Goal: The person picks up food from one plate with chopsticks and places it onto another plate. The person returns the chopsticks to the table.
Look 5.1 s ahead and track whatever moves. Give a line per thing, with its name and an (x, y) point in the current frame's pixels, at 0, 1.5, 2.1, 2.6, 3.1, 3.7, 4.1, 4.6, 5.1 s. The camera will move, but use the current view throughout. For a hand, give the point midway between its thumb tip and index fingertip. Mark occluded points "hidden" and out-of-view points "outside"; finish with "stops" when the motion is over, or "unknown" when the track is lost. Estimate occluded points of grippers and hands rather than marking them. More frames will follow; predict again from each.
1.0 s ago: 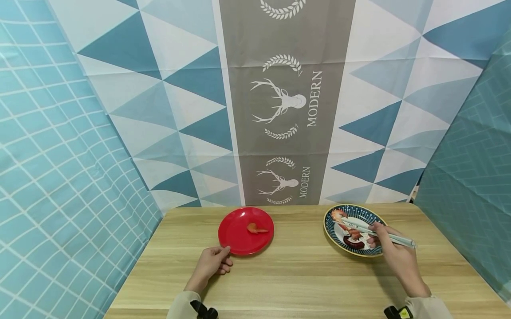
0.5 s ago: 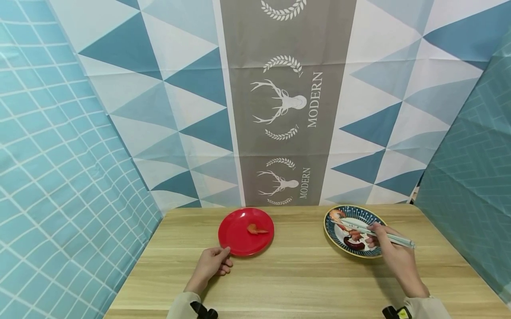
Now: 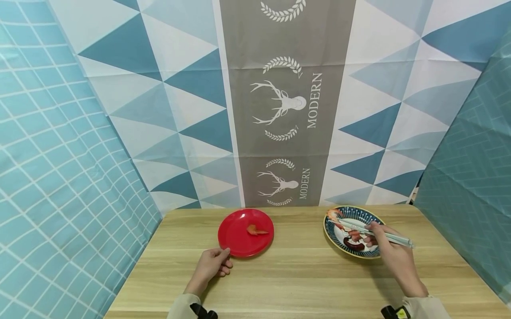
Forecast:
pale green chopsticks: (374, 233) (364, 231) (357, 231) (353, 232) (349, 231) (346, 231) (344, 230) stops
pink and white shrimp: (334, 217) (323, 217) (319, 217) (315, 219) (312, 219) (309, 219) (307, 220) (305, 219) (302, 219)
right hand: (368, 227) (357, 226) (351, 227) (348, 228) (343, 227) (342, 228) (340, 228) stops

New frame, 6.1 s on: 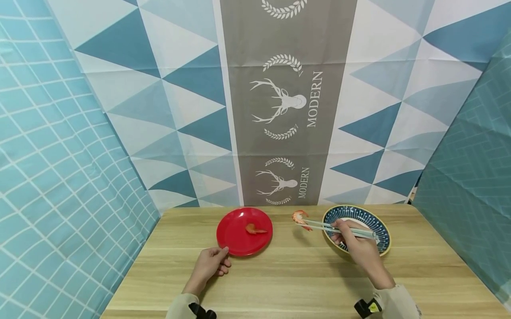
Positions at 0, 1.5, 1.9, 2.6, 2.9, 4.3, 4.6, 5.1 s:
pale green chopsticks: (336, 229) (326, 232) (323, 230) (318, 230) (315, 229) (303, 230) (301, 231) (298, 233)
pink and white shrimp: (299, 218) (290, 222) (288, 222) (284, 222) (280, 222) (270, 223) (267, 225) (265, 228)
right hand: (333, 226) (321, 229) (319, 228) (313, 227) (310, 227) (299, 228) (296, 229) (293, 232)

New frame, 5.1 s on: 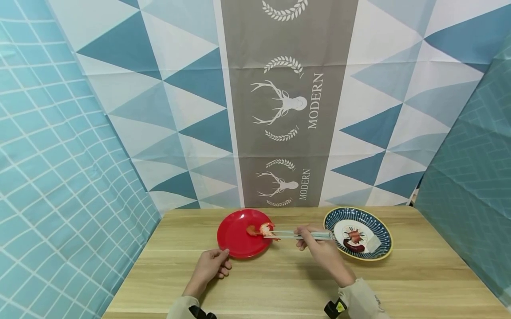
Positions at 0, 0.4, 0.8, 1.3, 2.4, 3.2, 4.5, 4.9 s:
pale green chopsticks: (299, 235) (294, 237) (289, 240) (282, 241) (279, 245) (298, 244) (344, 247) (355, 248)
pink and white shrimp: (266, 229) (262, 232) (259, 236) (254, 236) (249, 238) stops
right hand: (294, 233) (288, 235) (282, 238) (273, 243) (270, 252) (293, 242) (339, 242) (351, 242)

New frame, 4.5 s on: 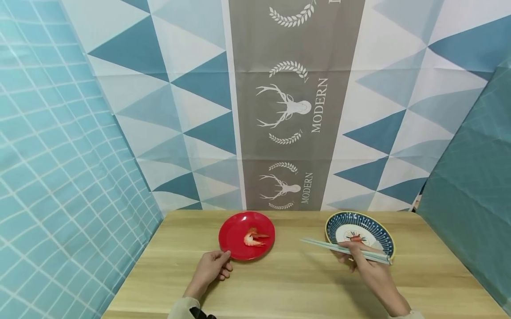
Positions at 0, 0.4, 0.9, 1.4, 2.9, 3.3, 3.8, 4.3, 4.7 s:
pale green chopsticks: (347, 251) (357, 252) (363, 247) (384, 249) (402, 263) (398, 260) (395, 258) (397, 257) (400, 255)
right hand: (342, 245) (353, 246) (359, 242) (380, 245) (395, 259) (389, 256) (387, 253) (394, 250) (400, 247)

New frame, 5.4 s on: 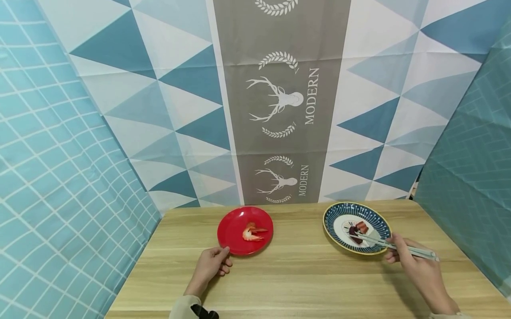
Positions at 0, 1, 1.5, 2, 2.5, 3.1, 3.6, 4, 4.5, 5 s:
pale green chopsticks: (394, 245) (386, 244) (383, 241) (377, 240) (369, 238) (365, 236) (360, 237) (357, 236) (355, 235) (352, 235)
dark red octopus tentacle: (354, 234) (344, 228) (339, 225) (333, 223) (326, 220) (323, 220) (319, 220) (316, 221) (312, 221) (311, 221)
right hand: (389, 240) (380, 239) (376, 238) (370, 237) (362, 234) (360, 235) (356, 235) (352, 234) (349, 234) (346, 233)

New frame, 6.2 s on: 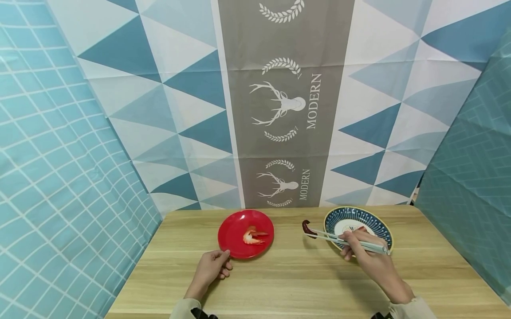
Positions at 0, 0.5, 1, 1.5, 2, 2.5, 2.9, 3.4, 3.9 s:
left hand: (226, 258) (226, 258) (225, 260) (225, 260) (223, 254) (226, 254) (221, 248) stops

